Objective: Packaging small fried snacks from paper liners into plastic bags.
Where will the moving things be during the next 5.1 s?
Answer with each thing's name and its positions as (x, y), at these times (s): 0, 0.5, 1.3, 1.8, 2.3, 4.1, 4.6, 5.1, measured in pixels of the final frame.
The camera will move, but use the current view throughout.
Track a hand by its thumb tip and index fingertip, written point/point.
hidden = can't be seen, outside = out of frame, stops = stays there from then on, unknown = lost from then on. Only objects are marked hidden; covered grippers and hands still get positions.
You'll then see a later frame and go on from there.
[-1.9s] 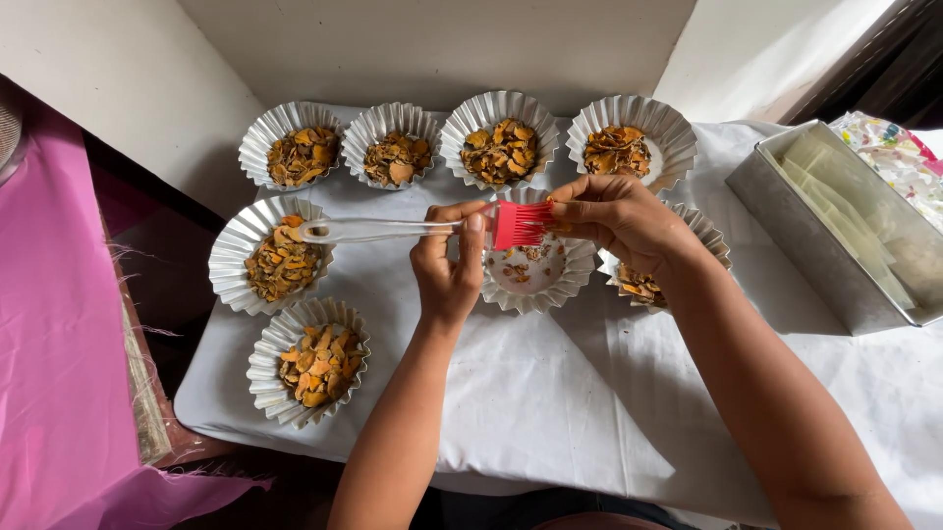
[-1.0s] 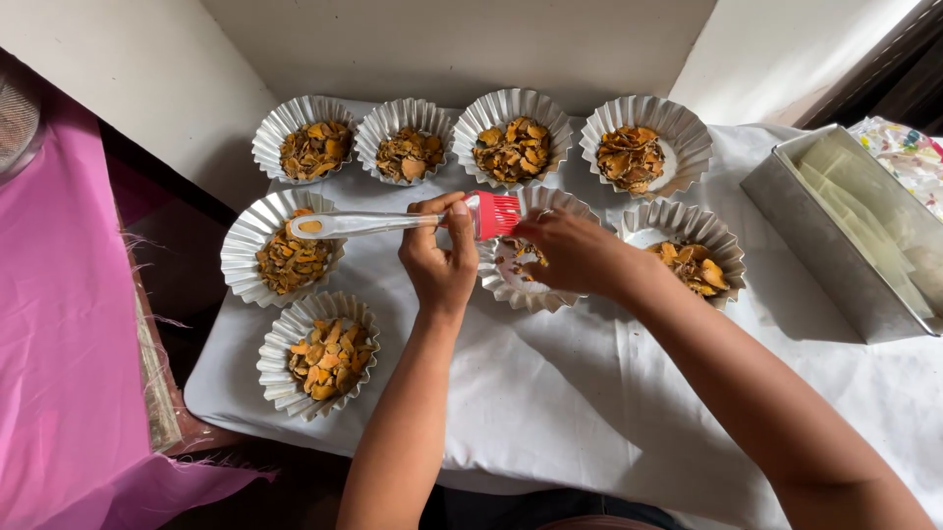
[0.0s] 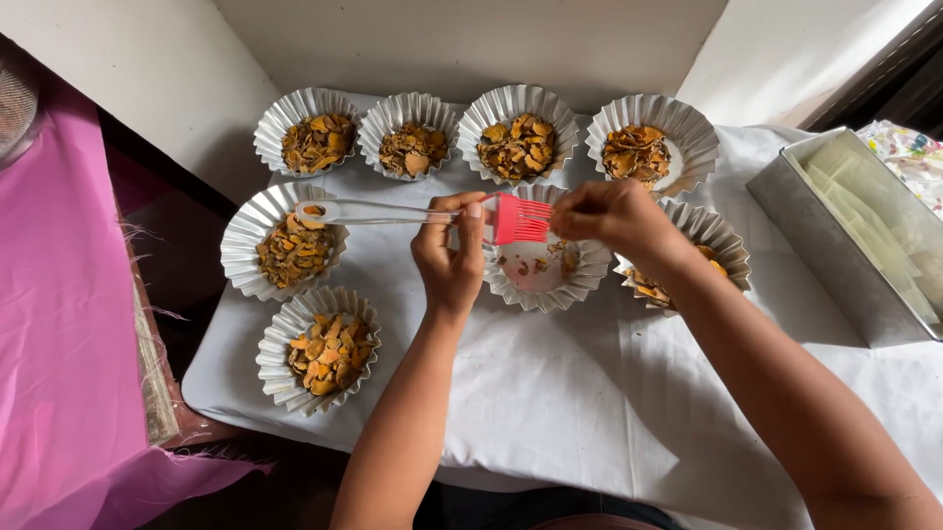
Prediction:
red silicone brush with clear handle: (427, 215) (432, 214) (428, 214) (425, 212) (415, 214) (386, 222) (391, 218) (484, 237)
left hand: (473, 209)/(482, 201) (479, 209)/(485, 200) (476, 205)/(482, 201) (470, 202)/(476, 197) (462, 201)/(467, 194) (437, 194)/(442, 186) (441, 196)/(445, 188) (494, 193)/(497, 177)
right hand: (553, 224)/(550, 221) (665, 246)/(661, 253) (569, 263)/(562, 258) (536, 261)/(525, 258) (528, 272)/(529, 269) unknown

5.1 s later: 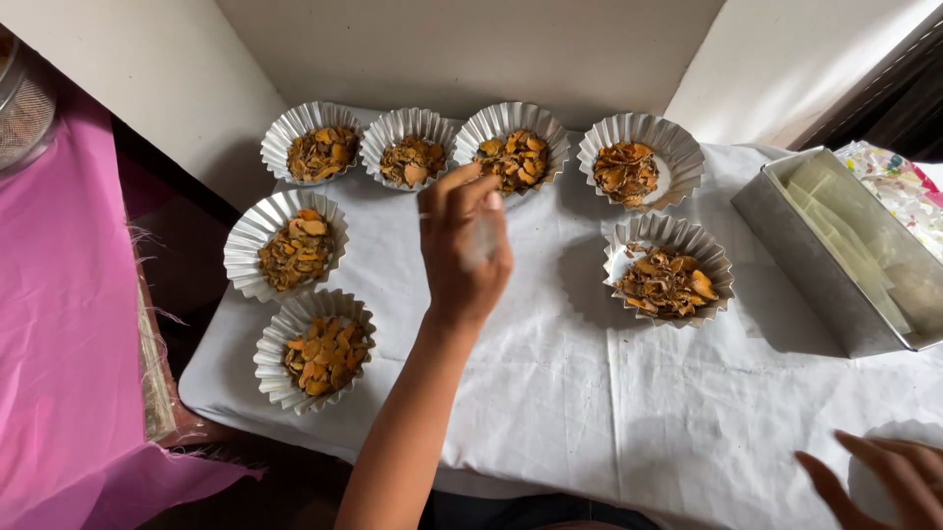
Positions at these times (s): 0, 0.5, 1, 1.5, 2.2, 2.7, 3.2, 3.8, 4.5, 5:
red silicone brush with clear handle: (474, 236) (317, 177) (338, 192) (329, 217) (329, 209) stops
fluted metal tin of brown chips: (667, 269) (667, 269) (667, 269) (651, 288) (622, 308) (622, 308) (622, 308) (622, 308) (622, 308) (587, 296)
fluted metal tin of orange chips: (314, 350) (314, 350) (314, 350) (314, 350) (313, 341) (418, 303) (412, 235) stops
small clear plastic bag: hidden hidden hidden hidden hidden (849, 223) (810, 191) (632, 266) (667, 266) (670, 264)
handful of fried chips: hidden hidden hidden hidden hidden hidden hidden hidden (616, 317) (598, 307)
left hand: (486, 195)/(490, 180) (333, 187)/(312, 176) (326, 204)/(324, 198) (378, 178)/(367, 170) (364, 363)/(371, 369) (455, 339)/(458, 346) (474, 262)/(457, 264) (613, 263)/(607, 233) (596, 277)/(605, 257) (579, 330)/(597, 281)
right hand: (783, 448)/(818, 433) (703, 405)/(722, 361) (666, 359)/(669, 312) (638, 352)/(626, 335) unknown

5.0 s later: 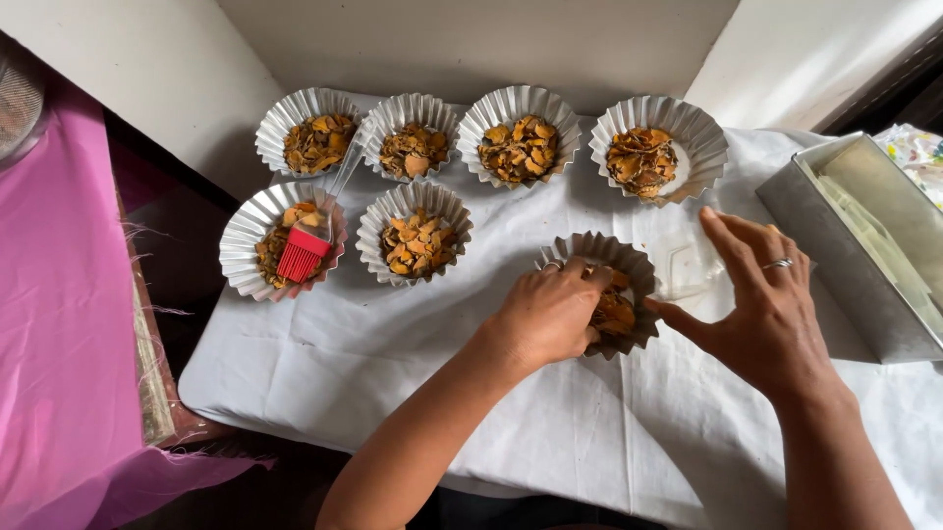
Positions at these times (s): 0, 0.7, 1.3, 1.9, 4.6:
small clear plastic bag: (690, 268) (681, 273) (654, 280) (646, 281) (625, 264)
handful of fried chips: (609, 306) (614, 271) (612, 275) (626, 280) hidden
left hand: (588, 330)/(608, 278) (595, 282)/(605, 249) (606, 290)/(610, 253) (613, 263)/(639, 225) (591, 279)/(584, 280)
right hand: (657, 310)/(704, 217) (648, 310)/(683, 227) (623, 318)/(650, 237) (610, 329)/(656, 230) (942, 224)/outside

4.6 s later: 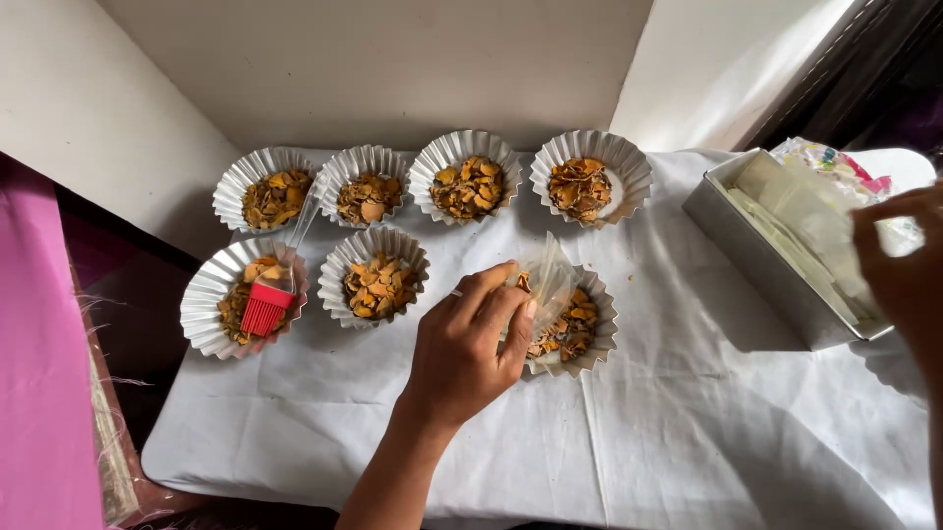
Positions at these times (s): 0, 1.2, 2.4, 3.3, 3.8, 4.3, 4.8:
small clear plastic bag: (545, 287) (622, 287) (635, 279) (632, 285) (618, 291) (610, 290) (605, 293)
handful of fried chips: hidden hidden (573, 308) (572, 280) (590, 285) (561, 287) (554, 279)
left hand: (526, 304)/(521, 305) (595, 320)/(608, 296) (536, 311)/(548, 304) (551, 295)/(563, 271) (573, 276)/(570, 269) (568, 297)/(578, 267) (568, 283)/(571, 263)
right hand: (833, 220)/(855, 215) (606, 330)/(668, 232) (624, 319)/(647, 224) (624, 331)/(639, 234) (616, 329)/(633, 240) (595, 335)/(620, 243) (586, 334)/(608, 244)

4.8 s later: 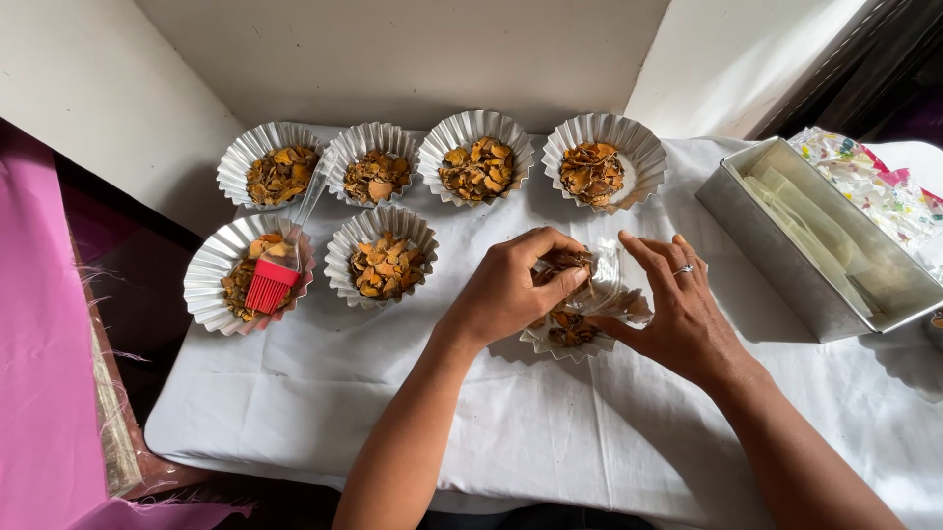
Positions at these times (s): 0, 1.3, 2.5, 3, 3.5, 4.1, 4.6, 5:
small clear plastic bag: (616, 283) (610, 276) (632, 263) (685, 240) (671, 254) (637, 264) (612, 267) (605, 274)
handful of fried chips: (566, 266) (587, 263) (633, 263) (688, 237) (670, 256) (649, 270) (624, 273) (620, 263)
left hand: (581, 271)/(584, 250) (580, 258)/(607, 236) (623, 310)/(615, 237) (585, 320)/(571, 275) (569, 306)/(567, 292) (576, 263)/(578, 249) (576, 270)/(576, 242) (565, 266)/(574, 244)
right hand: (594, 324)/(621, 232) (578, 308)/(620, 213) (589, 305)/(650, 206) (648, 268)/(702, 189) (630, 286)/(680, 202) (617, 311)/(621, 214) (596, 314)/(595, 219) (591, 314)/(588, 222)

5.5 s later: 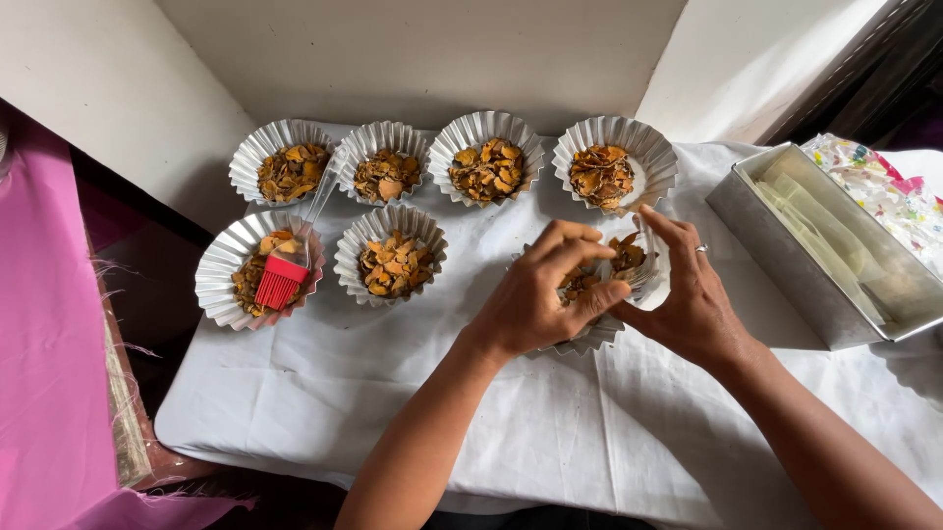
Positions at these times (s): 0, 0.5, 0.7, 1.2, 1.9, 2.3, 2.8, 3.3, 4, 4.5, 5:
small clear plastic bag: (632, 264) (626, 269) (630, 274) (713, 245) (685, 266) (668, 270) (627, 275) (605, 279) (606, 274) (608, 265) (613, 278)
handful of fried chips: (628, 256) (625, 263) (627, 270) (710, 246) (683, 261) (665, 268) hidden hidden hidden hidden hidden
left hand: (624, 292)/(612, 254) (636, 317)/(626, 267) (640, 327)/(628, 269) (570, 276)/(569, 256) (541, 316)/(548, 297) (548, 301)/(547, 296) (571, 289)/(580, 267) (577, 278)/(565, 253) (593, 261)/(600, 234) (592, 260)/(580, 255) (619, 298)/(613, 274)
right hand: (604, 302)/(641, 203) (609, 308)/(633, 217) (612, 311)/(635, 219) (665, 275)/(733, 203) (647, 302)/(713, 207) (644, 310)/(673, 221) (614, 320)/(616, 228) (598, 322)/(594, 231) (592, 317)/(604, 228) (588, 310)/(609, 218) (597, 312)/(606, 225)

